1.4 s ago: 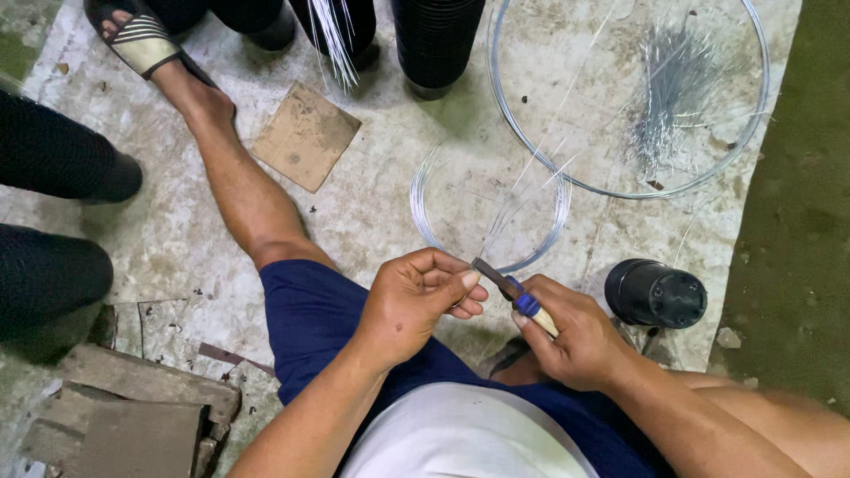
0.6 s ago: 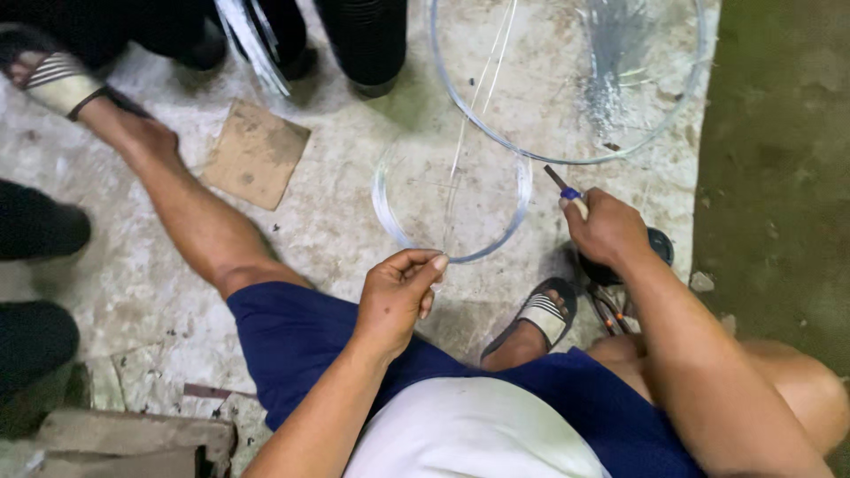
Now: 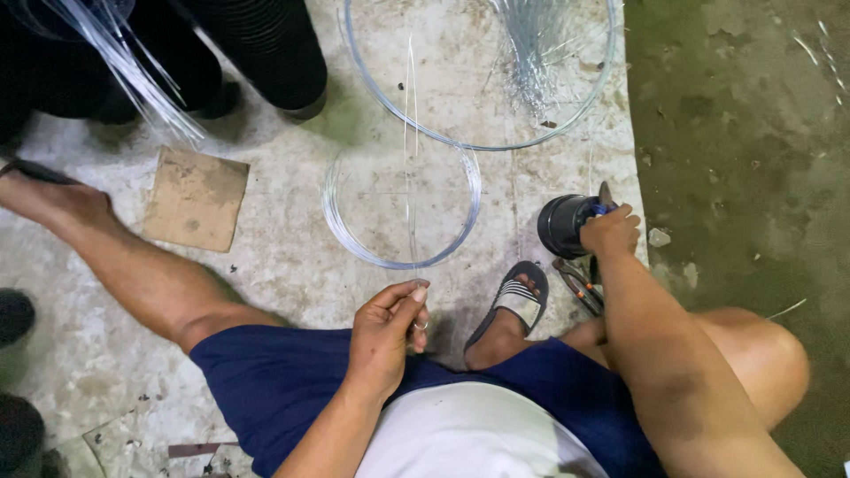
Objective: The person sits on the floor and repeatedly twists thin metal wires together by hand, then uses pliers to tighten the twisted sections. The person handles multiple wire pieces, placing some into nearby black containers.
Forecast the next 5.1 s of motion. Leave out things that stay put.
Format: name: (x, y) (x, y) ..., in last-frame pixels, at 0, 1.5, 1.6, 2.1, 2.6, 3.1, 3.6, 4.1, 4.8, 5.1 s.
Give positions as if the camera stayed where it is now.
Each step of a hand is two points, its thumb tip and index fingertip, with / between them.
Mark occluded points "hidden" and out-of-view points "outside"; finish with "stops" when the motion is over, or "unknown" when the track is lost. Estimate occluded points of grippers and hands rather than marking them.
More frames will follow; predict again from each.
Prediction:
twisted multi-strand wire hanger: (410, 199) (311, 239) (331, 212) (308, 231) (310, 257) (347, 264) (361, 259) hidden hidden hidden
left hand: (423, 294)/(430, 288) (396, 283)/(405, 285) (388, 280)/(401, 276) (375, 266)/(385, 261) (258, 244)/(271, 242) (279, 254)/(291, 254) (302, 245)/(310, 244) (384, 292)/(374, 282) (407, 292)/(410, 280) (413, 283)/(413, 280)
right hand: (590, 220)/(627, 211) (416, 287)/(416, 300) (415, 283)/(417, 297) (419, 286)/(427, 302) (451, 287)/(455, 301) (439, 281)/(427, 263) (436, 286)/(436, 291) (528, 142)/(517, 146) (553, 258)/(545, 230) (553, 274)/(540, 234)

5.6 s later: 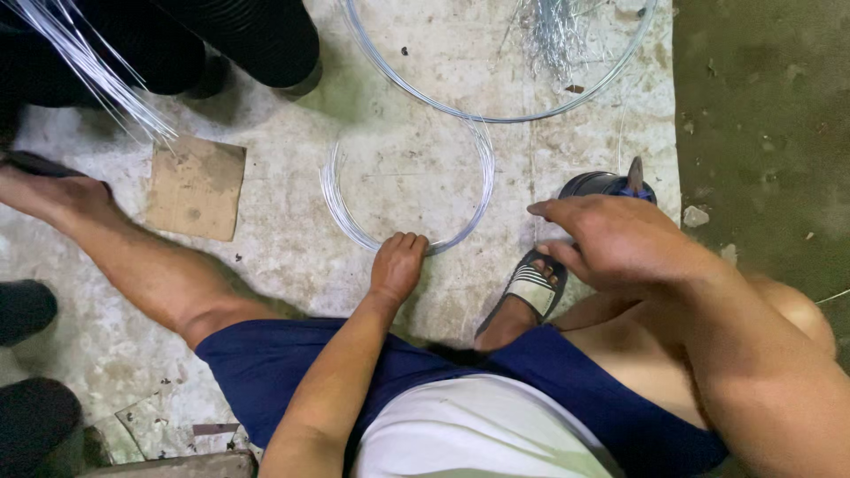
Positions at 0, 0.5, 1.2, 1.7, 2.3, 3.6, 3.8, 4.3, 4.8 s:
long curved thin wire: hidden hidden (428, 238) (431, 222) (461, 255) (398, 203) (395, 217) (415, 219) (424, 224)
left hand: (416, 252)/(422, 246) (421, 239)/(420, 236) (422, 245)/(426, 236) (428, 232)/(432, 223) (444, 277)/(452, 256) (340, 227)/(351, 198) (374, 225)/(386, 204) (408, 239)/(414, 225) (418, 241)/(424, 228)
right hand: (543, 251)/(530, 204) (533, 251)/(524, 219) (528, 247)/(519, 215) (521, 247)/(527, 228) (523, 171)/(513, 162) (477, 233)/(464, 222) (453, 286)/(442, 285) (449, 249)/(438, 193) (444, 256)/(428, 214)

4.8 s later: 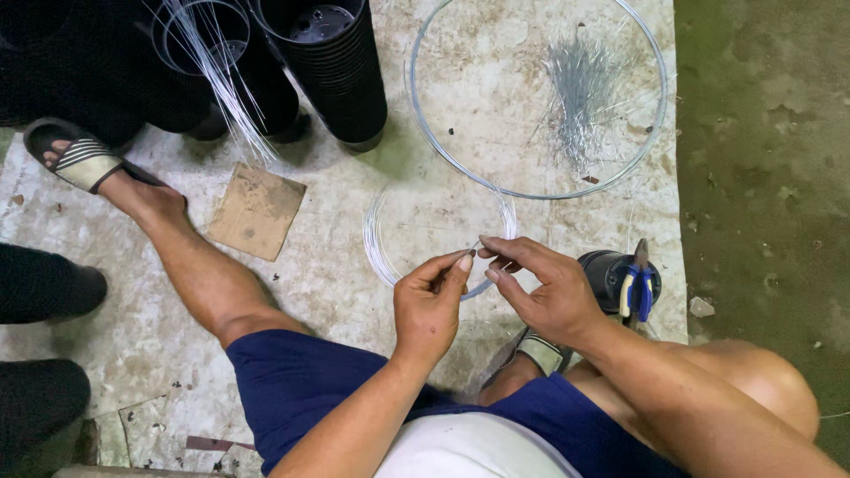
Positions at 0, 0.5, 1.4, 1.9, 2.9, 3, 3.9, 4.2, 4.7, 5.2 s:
long curved thin wire: (475, 248) (435, 237) (448, 297) (453, 293) (478, 260) (498, 276) (493, 282) (493, 284) (488, 276) (479, 289)
left hand: (467, 263)/(471, 255) (428, 240)/(441, 235) (322, 267)/(335, 256) (277, 284)/(290, 274) (484, 290)/(477, 268) (493, 283)/(488, 264) (489, 283)/(493, 279) (491, 284)/(493, 281) (488, 289)/(482, 294) (477, 303)/(472, 315)
right hand: (491, 275)/(484, 237) (463, 314)/(456, 279) (515, 304)/(518, 296) (536, 303)/(542, 297) (510, 277)/(512, 275) (507, 280)/(510, 278) (506, 288)/(504, 291) (508, 290)/(503, 290) (503, 297)/(501, 292) (503, 316)/(497, 297)

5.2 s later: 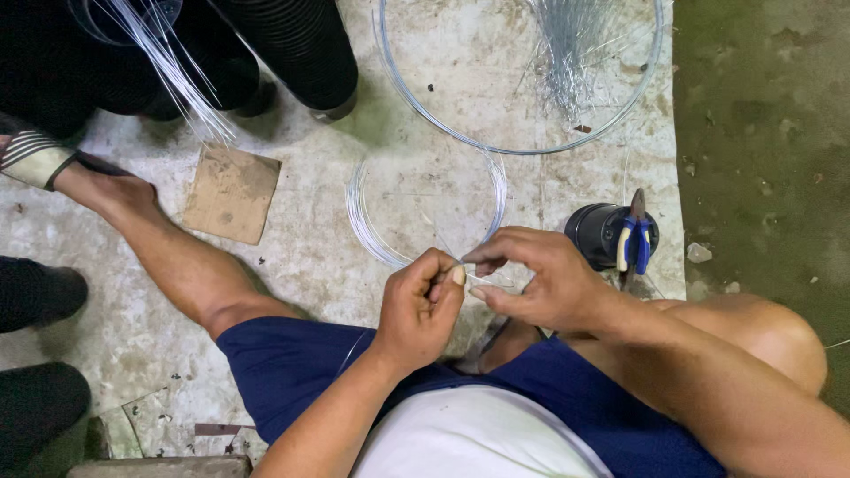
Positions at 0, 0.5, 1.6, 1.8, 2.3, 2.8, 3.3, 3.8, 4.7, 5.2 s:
long curved thin wire: (460, 263) (430, 258) (469, 280) (429, 246) (457, 246) (466, 261) (483, 239) (481, 212) (493, 138) (407, 231)
left hand: (459, 278)/(454, 291) (467, 286)/(461, 291) (470, 286)/(465, 287) (468, 288)/(466, 287) (475, 293)/(474, 312) (461, 272)/(460, 249) (470, 249)/(472, 238) (470, 233)/(483, 238) (356, 276)/(353, 268) (393, 205)/(388, 179)
right hand: (487, 289)/(479, 269) (483, 283)/(480, 289) (489, 278)/(489, 286) (487, 283)/(485, 285) (488, 307)/(490, 298) (479, 273)/(477, 262) (490, 218)/(497, 239) (488, 167)/(510, 190) (544, 59)/(545, 85) (398, 182)/(404, 196)

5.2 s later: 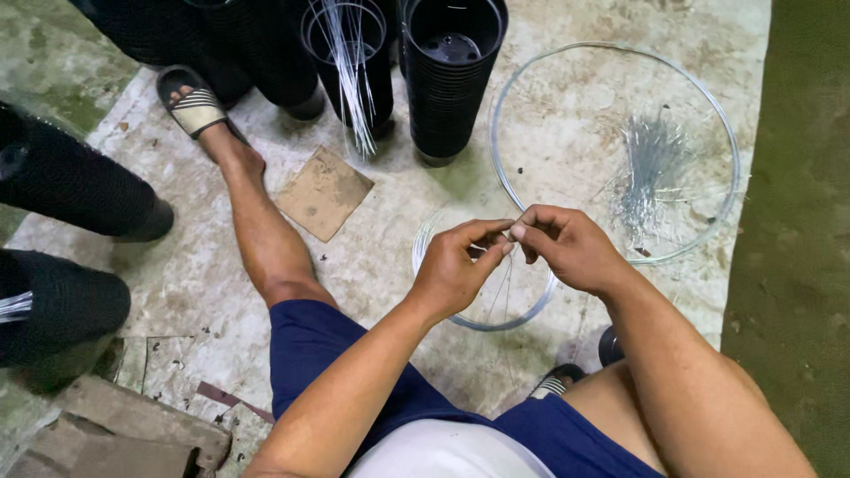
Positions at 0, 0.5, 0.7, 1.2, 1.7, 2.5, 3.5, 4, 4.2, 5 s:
long curved thin wire: (507, 272) (475, 269) (463, 264) (473, 257) (482, 257) (482, 262) (500, 243) (498, 233) (499, 229) (491, 233)
long straight thin wire: hidden hidden hidden (348, 139) (358, 128) (337, 207) (490, 250) (476, 243) (481, 242) (473, 238)
left hand: (508, 247)/(510, 225) (469, 241)/(473, 230) (454, 234)/(455, 229) (349, 171)/(342, 164) (364, 166)/(362, 162) (396, 270)/(375, 243) (485, 247)/(490, 228) (497, 237)/(493, 233) (497, 235)/(495, 231) (496, 234)/(488, 216)
right hand: (515, 230)/(512, 243) (475, 231)/(478, 241) (455, 237)/(462, 244) (472, 226)/(481, 237) (479, 229)/(488, 238) (478, 242)/(487, 248) (520, 235)/(518, 235) (513, 237)/(512, 232) (509, 236)/(507, 233) (528, 218)/(518, 224)

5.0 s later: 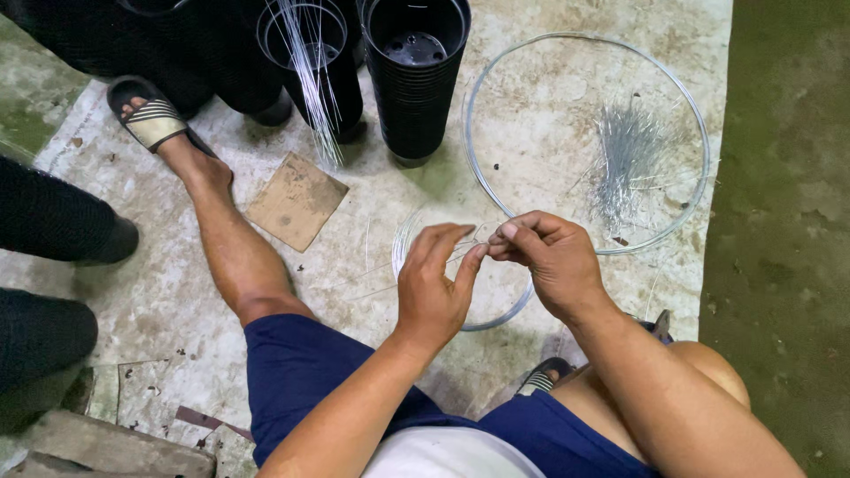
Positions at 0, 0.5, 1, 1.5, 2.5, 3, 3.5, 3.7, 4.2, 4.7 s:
long curved thin wire: (475, 243) (481, 250) (478, 262) (472, 263) (475, 271) (474, 274) (472, 260) (471, 262) (479, 287) (490, 312)
long straight thin wire: (458, 248) (474, 251) (474, 265) (470, 265) (471, 272) (470, 275) (468, 260) (467, 263) (475, 288) (486, 313)
left hand: (481, 247)/(472, 229) (473, 259)/(472, 251) (470, 273)/(469, 263) (465, 274)/(464, 262) (467, 280)/(468, 269) (468, 284)/(469, 277) (465, 267)/(467, 263) (467, 264)/(467, 261) (473, 298)/(475, 290) (483, 324)/(485, 320)
right hand: (512, 226)/(502, 232) (519, 224)/(511, 232) (515, 237)/(507, 244) (514, 245)/(496, 243) (494, 260)/(492, 259) (492, 266)/(489, 263) (491, 270)/(490, 261) (483, 277)/(482, 267) (492, 290)/(483, 278) (499, 307)/(497, 311)

